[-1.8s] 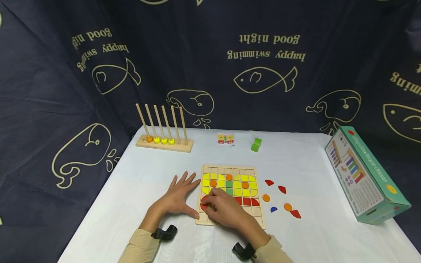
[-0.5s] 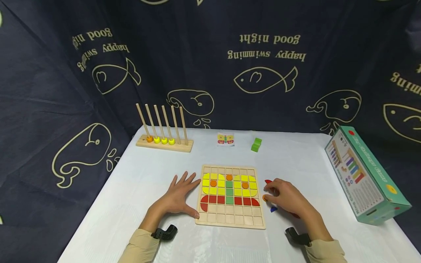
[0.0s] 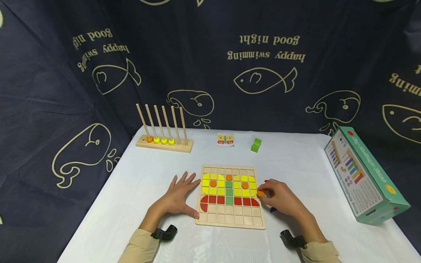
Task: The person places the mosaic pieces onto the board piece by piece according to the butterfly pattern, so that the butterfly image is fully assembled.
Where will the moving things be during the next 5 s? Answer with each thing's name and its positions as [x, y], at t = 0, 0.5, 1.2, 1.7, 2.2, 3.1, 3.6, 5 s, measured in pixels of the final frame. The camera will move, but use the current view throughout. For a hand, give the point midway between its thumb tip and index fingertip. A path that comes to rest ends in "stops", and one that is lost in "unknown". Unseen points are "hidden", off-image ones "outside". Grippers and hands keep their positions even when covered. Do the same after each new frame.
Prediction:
orange round mosaic piece: [261, 194] [243, 196] [220, 205] [212, 208] stops
red quarter-circle mosaic piece: [266, 181] [266, 181] [266, 181] [266, 181] [266, 181] [264, 185] [266, 188] [220, 207]
right hand: [260, 196] [243, 198] [219, 207] [212, 210] [238, 193] [265, 187] [264, 191] [218, 210]

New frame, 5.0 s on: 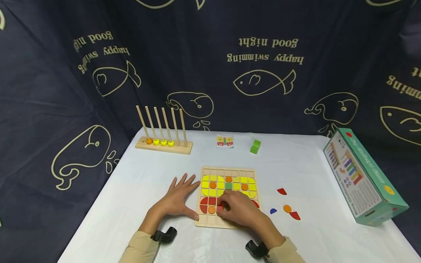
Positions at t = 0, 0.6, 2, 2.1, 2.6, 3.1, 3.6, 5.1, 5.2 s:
blue semicircle mosaic piece: [273, 211] [273, 211] [268, 211] [268, 210] [245, 206] [231, 209] stops
red quarter-circle mosaic piece: [282, 191] [282, 191] [282, 191] [282, 191] [282, 191] [282, 191] [282, 191] [273, 195] [271, 194]
right hand: [218, 212] [228, 207] [268, 216] [268, 215] [245, 210] [230, 212] [232, 211] [275, 198] [274, 198]

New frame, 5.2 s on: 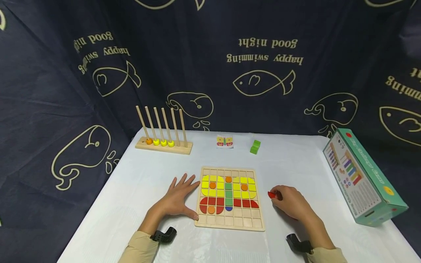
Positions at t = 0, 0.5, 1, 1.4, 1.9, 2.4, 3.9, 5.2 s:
red quarter-circle mosaic piece: [271, 194] [264, 197] [244, 207] [239, 211] stops
orange round mosaic piece: [287, 209] [287, 209] [287, 209] [287, 209] [287, 209] hidden [276, 207] [247, 212]
right hand: [274, 199] [264, 200] [243, 211] [239, 215] [238, 215] [253, 209] [275, 209] [246, 214]

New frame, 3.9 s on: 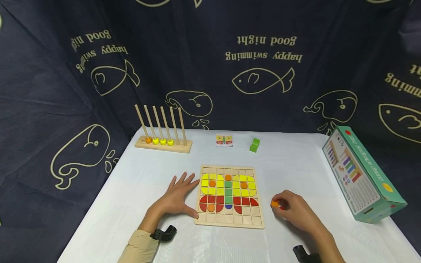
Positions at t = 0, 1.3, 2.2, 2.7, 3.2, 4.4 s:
orange round mosaic piece: [275, 205] [246, 210] stops
red quarter-circle mosaic piece: hidden hidden [277, 210] [276, 210] [259, 210] hidden
right hand: [274, 207] [246, 212] [278, 212] [274, 213] [258, 214] unknown

